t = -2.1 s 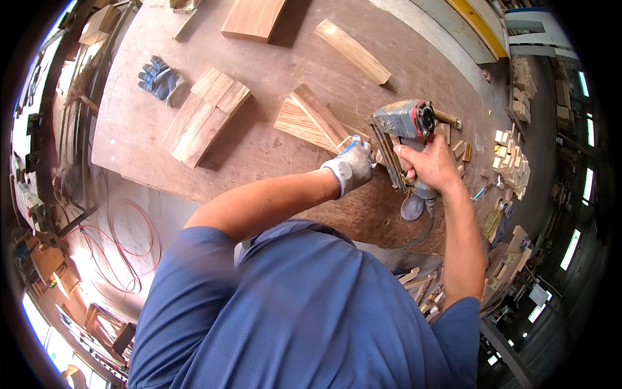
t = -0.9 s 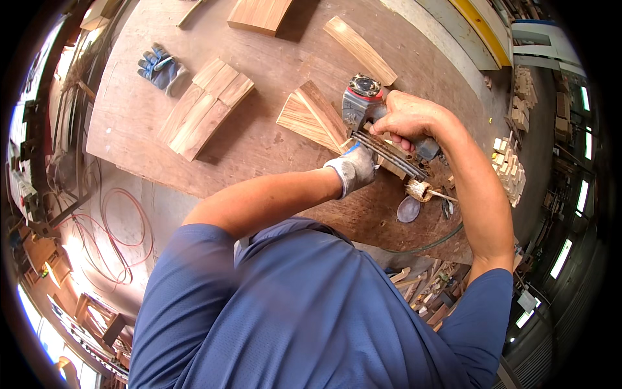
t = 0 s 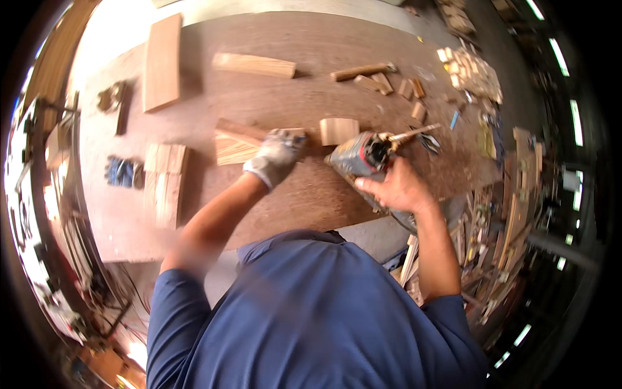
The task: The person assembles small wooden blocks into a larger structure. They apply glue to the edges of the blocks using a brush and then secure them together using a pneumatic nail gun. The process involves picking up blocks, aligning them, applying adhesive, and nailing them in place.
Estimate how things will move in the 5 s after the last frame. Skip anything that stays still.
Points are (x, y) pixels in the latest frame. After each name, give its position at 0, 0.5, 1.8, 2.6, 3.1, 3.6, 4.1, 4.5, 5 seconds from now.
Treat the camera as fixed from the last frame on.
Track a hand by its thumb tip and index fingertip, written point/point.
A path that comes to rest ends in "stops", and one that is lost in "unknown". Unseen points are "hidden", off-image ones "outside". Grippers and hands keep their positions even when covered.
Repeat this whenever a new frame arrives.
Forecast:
grey and red pneumatic nail gun: (367, 167) (413, 181) (407, 187) stops
wooden slat with small block attached: (255, 135) (258, 135) (321, 178) (205, 171) (190, 191) (188, 193) stops
long light wooden slat: (243, 156) (243, 156) (243, 156) (243, 156) (243, 156) (243, 156) (262, 154) (273, 162) (281, 177)
long light wooden slat: (238, 143) (238, 143) (238, 143) (238, 143) (238, 143) (238, 143) (264, 137) (276, 145) (280, 151)
left hand: (294, 152)/(304, 141) (274, 149)/(288, 141) (318, 176)/(318, 143) (218, 174)/(206, 170) (216, 187)/(208, 175) (221, 179)/(210, 164) (234, 149)/(215, 138) (246, 156)/(226, 142) (248, 160)/(227, 144)
right hand: (360, 184)/(367, 173) (406, 195)/(415, 186) (336, 215)/(349, 193) (341, 215)/(352, 193) (342, 216)/(352, 194) (340, 216)/(350, 195) (298, 161)/(314, 136) (303, 173)/(313, 148) (308, 197)/(317, 180)

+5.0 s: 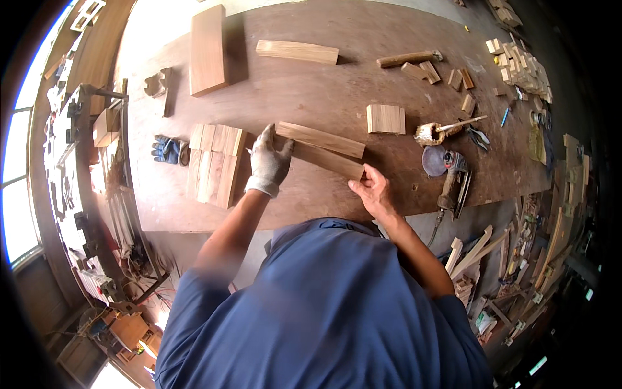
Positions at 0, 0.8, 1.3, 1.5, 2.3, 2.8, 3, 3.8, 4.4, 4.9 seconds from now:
long thin glue brush: (460, 124) (460, 124) (460, 124) (460, 124) (460, 124) (459, 134) (461, 135) (469, 156) stops
long light wooden slat: (322, 159) (340, 140) (324, 137) stops
small rectangular wooden block: (400, 121) (400, 122) (395, 147) (381, 146) (372, 142) (385, 149) (386, 147) (398, 138) (402, 139) (405, 141)
left hand: (291, 142)/(272, 126) (309, 137)/(298, 116) (354, 153)/(344, 131) (381, 151)/(366, 132) (366, 137)/(369, 136) (375, 140)/(380, 141) (375, 137)/(381, 139) (386, 125)/(396, 131) (387, 124)/(402, 132) (392, 123)/(408, 133)
right hand: (351, 184)/(361, 167) (395, 131)/(401, 130) (395, 161)/(397, 162) (381, 169)/(386, 169) (455, 144)/(459, 141) (449, 127)/(447, 129) (451, 130)/(450, 132) (475, 156)/(468, 155) (483, 170)/(476, 165) (480, 165)/(472, 159)

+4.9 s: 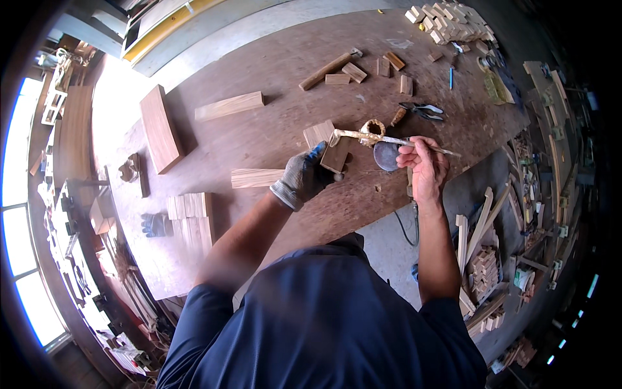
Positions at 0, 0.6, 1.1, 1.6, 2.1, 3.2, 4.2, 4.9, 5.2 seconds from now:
long thin glue brush: (395, 141) (386, 168) (396, 147) (392, 168) (409, 144) (414, 136) (384, 167) stops
small rectangular wooden block: (335, 153) (334, 150) (331, 153) (327, 151) (327, 153) (322, 153) (319, 148) stops
left hand: (319, 141)/(341, 143) (318, 140)/(337, 141) (316, 144)/(338, 143) (311, 142)/(333, 141) (310, 142)/(334, 144) (304, 145)/(327, 144) stops
right hand: (422, 141)/(413, 139) (409, 167)/(401, 164) (418, 150)/(409, 146) (408, 175)/(402, 169) (424, 146)/(419, 141) (428, 133)/(423, 134) (404, 169)/(395, 164) (409, 163)/(397, 160) (408, 163)/(396, 160)

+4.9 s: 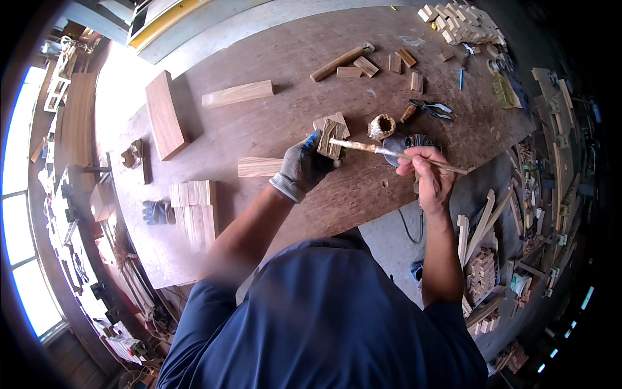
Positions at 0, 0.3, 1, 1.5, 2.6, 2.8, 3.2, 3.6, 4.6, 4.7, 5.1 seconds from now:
long thin glue brush: (398, 155) (396, 159) (426, 129) (407, 116) stops
long light wooden slat: (264, 168) (264, 168) (264, 168) (264, 168) (278, 168) (278, 168) (276, 169) stops
small rectangular wooden block: (330, 139) (331, 139) (329, 147) (298, 160) (312, 168) stops
left hand: (314, 131)/(336, 132) (316, 131)/(337, 132) (312, 138)/(335, 138) (298, 170)/(302, 150) (309, 178)/(320, 159) (311, 178)/(322, 157) (303, 175)/(313, 153) (298, 172)/(308, 151) (303, 173)/(309, 161) stops
right hand: (421, 159)/(409, 156) (420, 159)/(408, 156) (435, 127)/(429, 126) (393, 121)/(395, 121) (360, 201)/(369, 181) (360, 201)/(369, 181) (360, 202)/(369, 182) (360, 201)/(368, 182) (359, 202)/(369, 182) (359, 202)/(369, 182) (339, 188)/(345, 178)

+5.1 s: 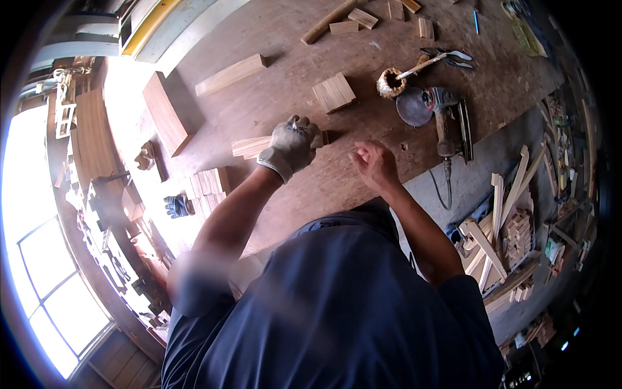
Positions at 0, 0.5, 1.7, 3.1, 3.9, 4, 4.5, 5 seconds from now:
grey and red pneumatic nail gun: (449, 119) (449, 119) (452, 119) (363, 136) (363, 137) (363, 137) (369, 134) (367, 119)
right hand: (353, 156)/(359, 145) (319, 141)/(325, 150) (429, 120)/(446, 109) (362, 151)/(360, 134) (364, 153)/(365, 137) (364, 153)/(366, 137) (366, 151)/(368, 134) (375, 133)/(375, 113)

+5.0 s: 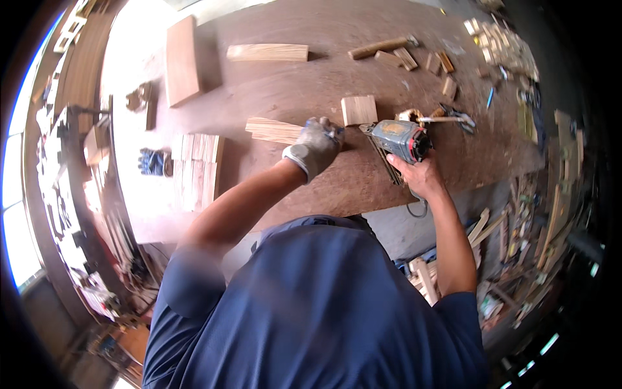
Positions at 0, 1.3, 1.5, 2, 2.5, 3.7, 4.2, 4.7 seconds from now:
grey and red pneumatic nail gun: (399, 144) (313, 104) (309, 105) (299, 108) (292, 109) (300, 100) (416, 177) (440, 166)
small rectangular wooden block: (334, 136) (331, 135) (329, 136) (323, 136) (322, 137) (331, 134) (326, 137) hidden
left hand: (332, 145)/(335, 132) (352, 147)/(354, 138) (369, 123)/(376, 117) (349, 109)/(360, 106) (344, 107)/(358, 108) (363, 139)/(366, 137) (318, 139)/(324, 134) (312, 139)/(317, 135)
right hand: (390, 158)/(394, 142) (322, 119)/(350, 119) (314, 118)/(342, 115) (312, 116)/(332, 110) (309, 117)/(327, 110) (312, 116)/(342, 111) (409, 188)/(418, 189) (434, 179)/(445, 168)

